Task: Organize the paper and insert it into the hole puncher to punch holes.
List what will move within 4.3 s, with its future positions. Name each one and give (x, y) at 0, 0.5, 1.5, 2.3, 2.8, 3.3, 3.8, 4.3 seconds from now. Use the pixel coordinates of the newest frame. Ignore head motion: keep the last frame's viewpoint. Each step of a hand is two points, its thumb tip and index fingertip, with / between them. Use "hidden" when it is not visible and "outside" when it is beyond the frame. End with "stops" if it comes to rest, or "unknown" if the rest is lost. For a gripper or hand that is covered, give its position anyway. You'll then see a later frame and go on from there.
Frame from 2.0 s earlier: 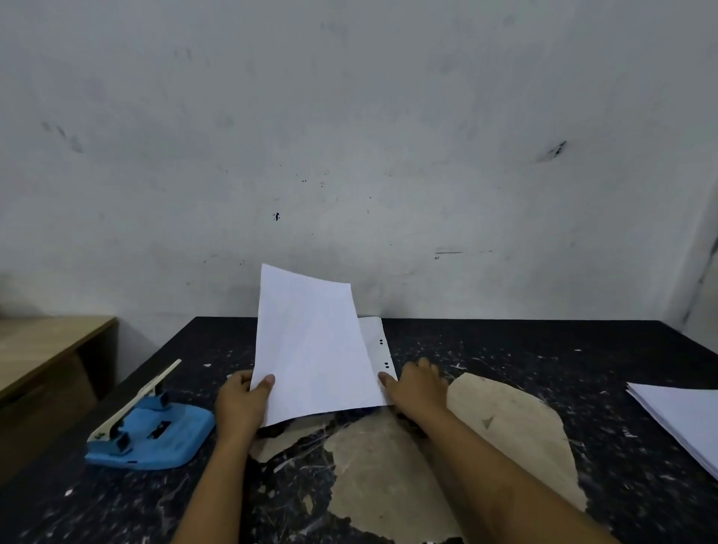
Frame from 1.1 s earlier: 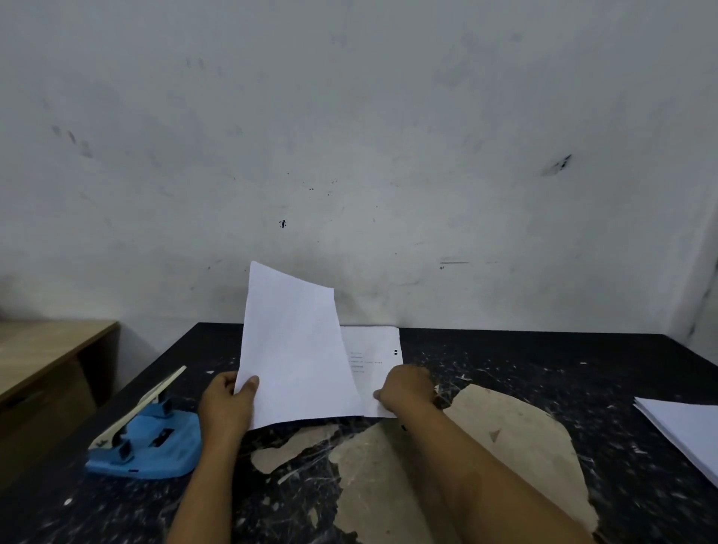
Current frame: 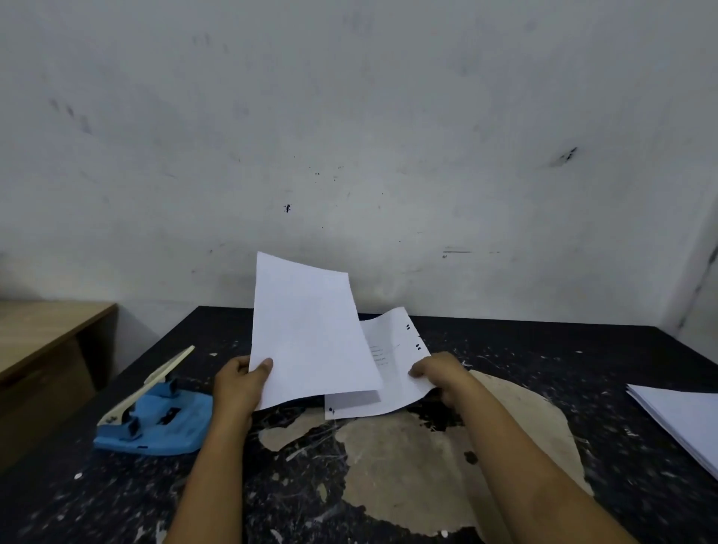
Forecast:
blank white paper sheet: (307, 334) (371, 352) (409, 357) (434, 349) (431, 368) (429, 392) (331, 425) (239, 415)
printed sheet with punched holes: (384, 363) (440, 332) (406, 240) hidden hidden hidden hidden hidden
left hand: (270, 360)/(263, 360) (327, 372)/(321, 376) (347, 348)/(345, 335) (377, 354)/(362, 327) (385, 390)/(367, 355) (368, 411)/(358, 380) (274, 440)/(266, 424) (102, 392)/(89, 401)
right hand: (415, 376)/(417, 370) (434, 375)/(433, 358) (443, 347)/(447, 336) (495, 343)/(491, 323) (488, 383)/(485, 359) (481, 382)/(473, 376) (372, 409)/(374, 400) (272, 426)/(284, 420)

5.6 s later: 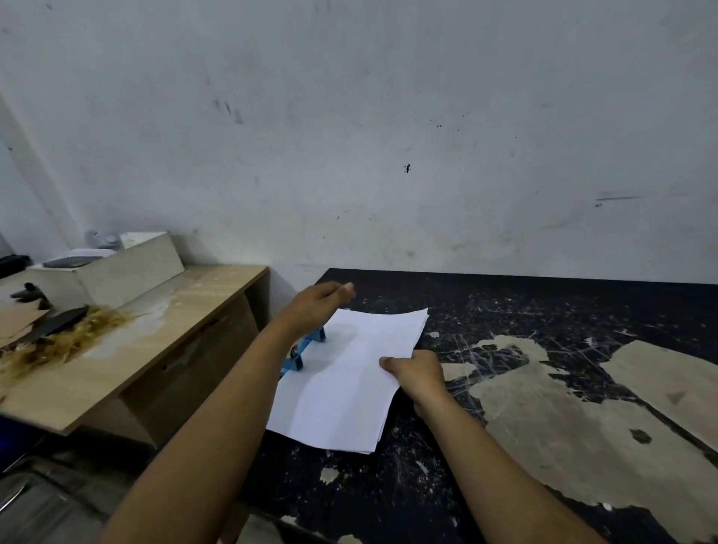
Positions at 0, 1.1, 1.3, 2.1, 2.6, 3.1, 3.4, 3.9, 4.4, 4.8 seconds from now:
blank white paper sheet: (350, 374) (360, 387) (359, 387) (352, 373) (422, 366) (546, 385) (695, 420) outside outside outside
blue hole puncher: (301, 348) (294, 349) (292, 349) (302, 349) (325, 357) stops
left hand: (353, 285)/(356, 296) (369, 332)/(366, 323) (368, 328)/(366, 322) (352, 296)/(356, 305) (366, 285)/(360, 283) (469, 356)/(454, 331) (584, 380)/(560, 355) outside outside outside
right hand: (381, 362)/(384, 358) (382, 363)/(384, 360) (383, 363)/(385, 361) (386, 364)/(389, 361) (453, 365)/(460, 360) (606, 376)/(599, 369) outside outside outside outside

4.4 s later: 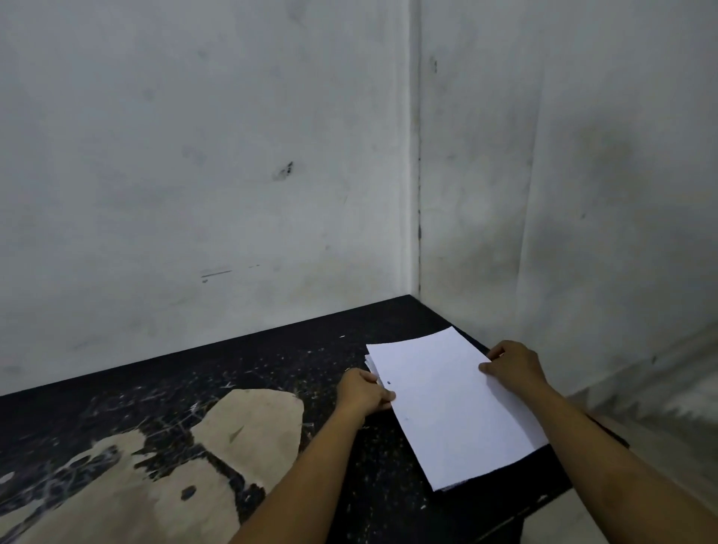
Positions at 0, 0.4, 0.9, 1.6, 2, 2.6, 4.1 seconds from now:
blank white paper sheet: (451, 402) (451, 408) (453, 410) (362, 339) (378, 346) (329, 349) (180, 390)
stack of white paper: (451, 413) (458, 404) (459, 407) (354, 353) (369, 360) (308, 359) (168, 393)
left hand: (394, 400)/(378, 384) (398, 405)/(375, 387) (396, 404)/(383, 393) (315, 326)/(306, 313) (335, 355)/(316, 333) (289, 379)/(272, 354) (154, 434)/(139, 397)
right hand: (483, 370)/(490, 363) (470, 370)/(493, 378) (469, 374)/(484, 372) (406, 322)/(411, 302) (420, 342)/(424, 320) (377, 364)/(378, 342) (220, 388)/(241, 376)

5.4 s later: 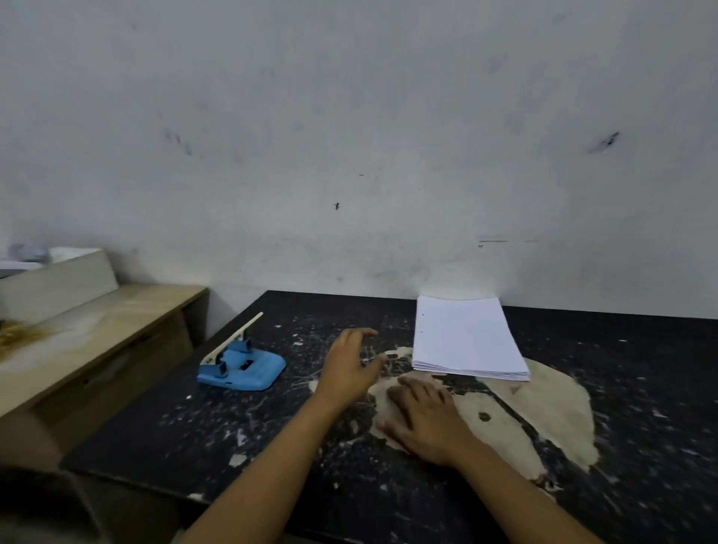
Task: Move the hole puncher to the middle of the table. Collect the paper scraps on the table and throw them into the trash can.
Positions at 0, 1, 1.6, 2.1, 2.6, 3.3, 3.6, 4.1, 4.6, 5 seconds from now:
blue hole puncher: (241, 366) (246, 366) (285, 345) (418, 395) (488, 425) (477, 423) stops
left hand: (384, 354)/(376, 334) (250, 319)/(238, 332) (283, 289)/(274, 302) (412, 336)/(403, 350) (495, 379)/(487, 390) (476, 380)/(484, 375) (394, 402)/(393, 384) (254, 420)/(255, 417) (187, 397)/(184, 393) (164, 389)/(169, 384)
right hand: (378, 415)/(390, 385) (373, 420)/(379, 387) (373, 417)/(380, 389) (458, 403)/(459, 393) (539, 448)/(533, 420) (505, 443)/(529, 387) (479, 472)/(488, 454) (329, 466)/(340, 424) (268, 411)/(289, 380) (239, 357)/(252, 344)

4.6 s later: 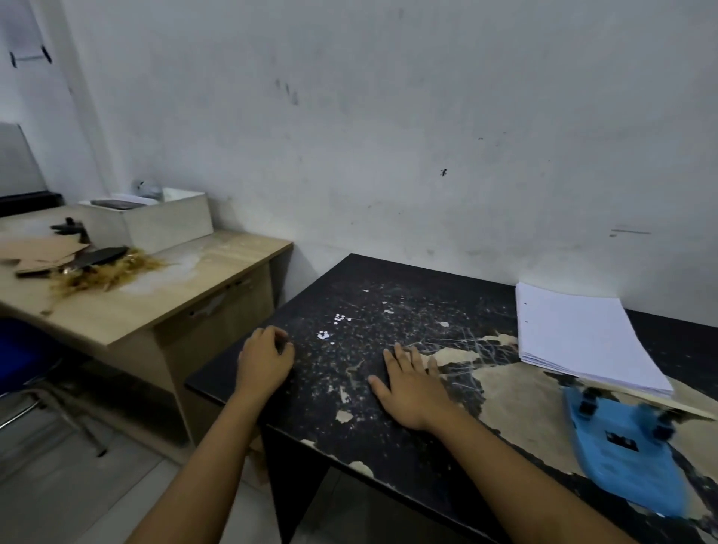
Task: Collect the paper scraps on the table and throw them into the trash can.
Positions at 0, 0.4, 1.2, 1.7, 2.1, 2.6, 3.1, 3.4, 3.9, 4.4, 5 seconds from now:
small white paper scraps: (329, 329) (329, 329) (316, 346) (316, 347) (307, 349) (309, 350) (311, 351) (302, 353) (285, 356) (266, 360) (261, 361)
left hand: (292, 345)/(289, 341) (273, 333)/(278, 330) (180, 398)/(187, 396) (208, 397)/(243, 393) (157, 418)/(201, 404) (212, 332)/(258, 324) (227, 332)/(268, 330) (225, 333)/(267, 329) (224, 333)/(272, 329) (240, 336)/(287, 333) (250, 343)/(280, 330)
right hand: (371, 375)/(387, 347) (337, 316)/(346, 304) (322, 337)/(325, 323) (316, 335)/(324, 322) (309, 329)/(304, 322) (293, 342)/(281, 351) (313, 356)/(304, 342) (311, 351)/(302, 354) (278, 334)/(273, 336) (259, 342)/(253, 343) (313, 316)/(297, 315)

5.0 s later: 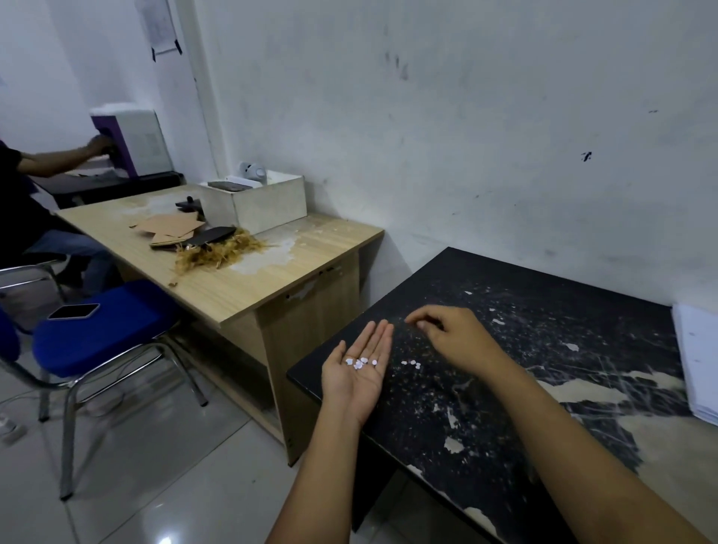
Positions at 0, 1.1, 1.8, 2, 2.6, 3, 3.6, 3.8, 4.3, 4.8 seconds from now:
right hand: (421, 323)/(404, 320) (444, 383)/(418, 374) (427, 370)/(421, 362) (427, 369)/(418, 364) (404, 331)/(400, 335) (375, 351)/(360, 352) (412, 342)/(389, 336) (437, 367)/(426, 360) (429, 373)/(427, 377) (434, 345)/(432, 352)

